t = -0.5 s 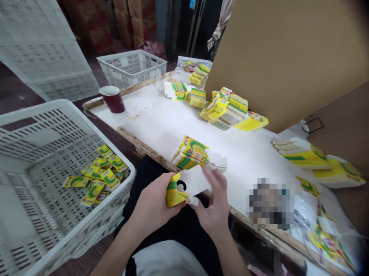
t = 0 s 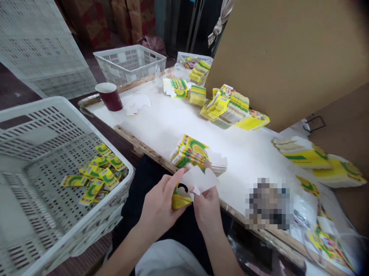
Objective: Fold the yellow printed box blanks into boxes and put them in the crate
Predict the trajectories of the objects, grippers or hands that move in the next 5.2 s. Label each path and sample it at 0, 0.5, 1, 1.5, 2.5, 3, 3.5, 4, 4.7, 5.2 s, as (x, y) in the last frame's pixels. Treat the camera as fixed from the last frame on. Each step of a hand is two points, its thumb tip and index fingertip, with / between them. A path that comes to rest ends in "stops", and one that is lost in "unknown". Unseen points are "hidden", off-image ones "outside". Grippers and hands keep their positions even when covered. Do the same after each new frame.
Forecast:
yellow printed box: (186, 191) (176, 195) (175, 189) (129, 169) (65, 187) stops
yellow printed box: (197, 148) (197, 148) (197, 148) (197, 148) (157, 179) (177, 182) (182, 197) (178, 185) (174, 193) (168, 183)
left hand: (187, 200)/(181, 171) (177, 198)/(177, 174) (173, 201)/(173, 179) (135, 181)/(125, 164) unknown
right hand: (190, 185)/(206, 161) (179, 203)/(172, 180) (188, 199)/(180, 187) (204, 167)/(212, 146) (164, 202)/(170, 184) (199, 188)/(186, 189) (182, 188)/(181, 168) (188, 188)/(185, 168) (188, 201)/(177, 195) (184, 187)/(184, 165)

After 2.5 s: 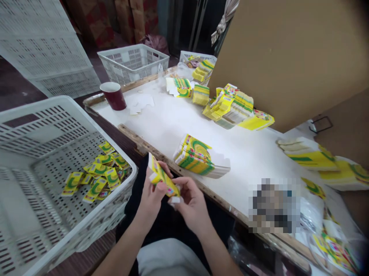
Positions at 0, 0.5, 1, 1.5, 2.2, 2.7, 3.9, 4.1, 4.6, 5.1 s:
yellow printed box: (162, 178) (182, 183) (187, 197) (183, 184) (178, 194) (172, 182) (105, 176) stops
yellow printed box: (199, 148) (199, 148) (199, 148) (199, 148) (199, 148) (199, 148) (168, 179) (174, 176) (183, 189) (180, 192)
right hand: (169, 201)/(174, 183) (203, 188)/(190, 189) (186, 188)/(185, 168) (192, 188)/(190, 168) (192, 201)/(181, 195) (189, 187)/(188, 164) (177, 193)/(176, 186) (195, 186)/(189, 182) (195, 189)/(209, 166) (180, 194)/(184, 168)

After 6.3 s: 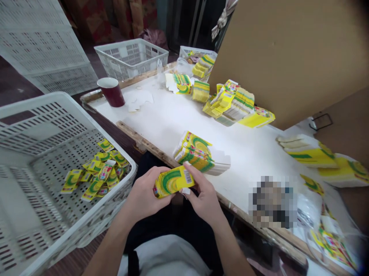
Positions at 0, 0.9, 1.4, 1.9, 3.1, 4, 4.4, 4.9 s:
yellow printed box: (174, 181) (110, 184) stops
yellow printed box: (199, 144) (177, 162) (152, 175) (161, 183) (152, 183) (185, 171) (181, 184) (186, 197)
left hand: (170, 191)/(170, 172) (174, 200)/(169, 161) (149, 169)/(162, 163) (162, 180)/(172, 171) (163, 183)/(167, 176) (157, 173)/(152, 154) (179, 200)/(178, 182) (182, 210)/(188, 193)
right hand: (185, 187)/(186, 165) (189, 176)/(197, 161) (155, 207)/(166, 187) (167, 198)/(180, 188) (157, 214)/(166, 188) (205, 180)/(193, 173) (195, 190)/(205, 169) (195, 190)/(188, 167)

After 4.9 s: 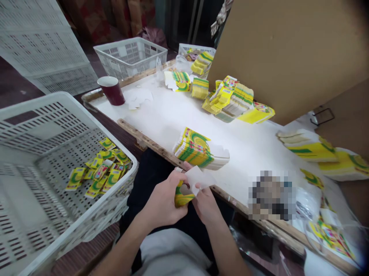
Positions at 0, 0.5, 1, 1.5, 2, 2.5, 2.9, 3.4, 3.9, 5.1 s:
yellow printed box: (186, 190) (182, 178) (181, 180) (110, 156) (114, 159) stops
yellow printed box: (198, 141) (198, 141) (198, 141) (198, 141) (176, 158) (164, 174) (176, 179) (185, 186) (180, 182) (109, 160)
left hand: (181, 202)/(187, 186) (178, 186)/(179, 171) (179, 189)/(181, 173) (127, 165)/(107, 142) (177, 180)/(173, 158) (152, 173)/(161, 165) (164, 185)/(149, 150) (183, 196)/(185, 169) (182, 192)/(177, 166) (126, 168)/(103, 148)
right hand: (193, 182)/(187, 162) (189, 184)/(188, 165) (193, 186)/(186, 180) (211, 153)/(208, 142) (187, 172)/(194, 163) (170, 192)/(173, 182) (197, 181)/(185, 182) (186, 179)/(184, 162) (186, 187)/(179, 173) (207, 156)/(208, 143)

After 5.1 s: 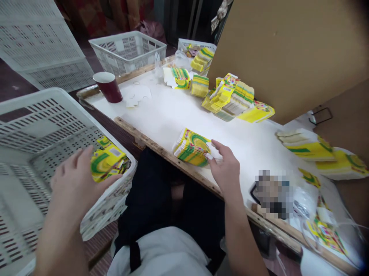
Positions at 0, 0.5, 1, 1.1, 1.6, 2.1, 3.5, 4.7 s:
yellow printed box: (106, 160) (83, 179) (83, 179) (83, 179) (83, 179) (83, 179) (83, 179) hidden
yellow printed box: (198, 142) (187, 151) (163, 173) (165, 176) (178, 184) (183, 191) (171, 178) (94, 164)
yellow printed box: hidden hidden (199, 142) (199, 142) (199, 142) (199, 142) (199, 142) (153, 178)
left hand: (124, 169)/(100, 148) (176, 194)/(170, 158) (153, 175)/(159, 163) (158, 169)/(159, 163) (181, 199)/(178, 175) (178, 198)/(184, 181) (169, 186)/(167, 168) (139, 170)/(161, 166)
right hand: (207, 157)/(208, 143) (191, 170)/(199, 157) (172, 188)/(171, 180) (181, 184)/(177, 180) (188, 190)/(179, 183) (183, 191)/(177, 172) (181, 185)/(183, 159) (166, 194)/(175, 182)

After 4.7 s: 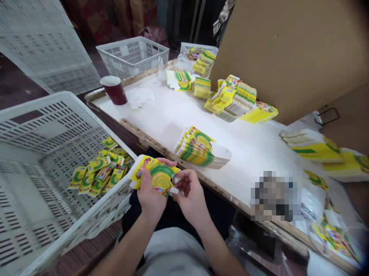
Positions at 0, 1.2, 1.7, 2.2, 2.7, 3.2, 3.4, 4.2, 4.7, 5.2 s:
yellow printed box: (156, 176) (175, 171) (184, 179) (192, 192) (188, 185) (190, 184) (186, 181) (178, 179) (113, 159) (105, 176)
yellow printed box: (203, 140) (203, 140) (203, 140) (203, 140) (203, 140) (203, 140) (203, 140) (203, 140) (200, 140) (155, 175)
left hand: (143, 168)/(164, 165) (166, 170)/(171, 162) (189, 199)/(178, 157) (188, 202)/(196, 176) (184, 193)/(184, 170) (188, 194)/(187, 177) (180, 189)/(184, 176) (177, 187)/(176, 171) (128, 164)/(111, 149) unknown
right hand: (169, 192)/(177, 181) (176, 187)/(181, 176) (201, 183)/(188, 182) (191, 187)/(182, 170) (196, 186)/(187, 174) (196, 195)/(190, 185) (188, 191)/(184, 181) (180, 189)/(178, 166) (212, 153)/(208, 142) (174, 189)/(179, 169)

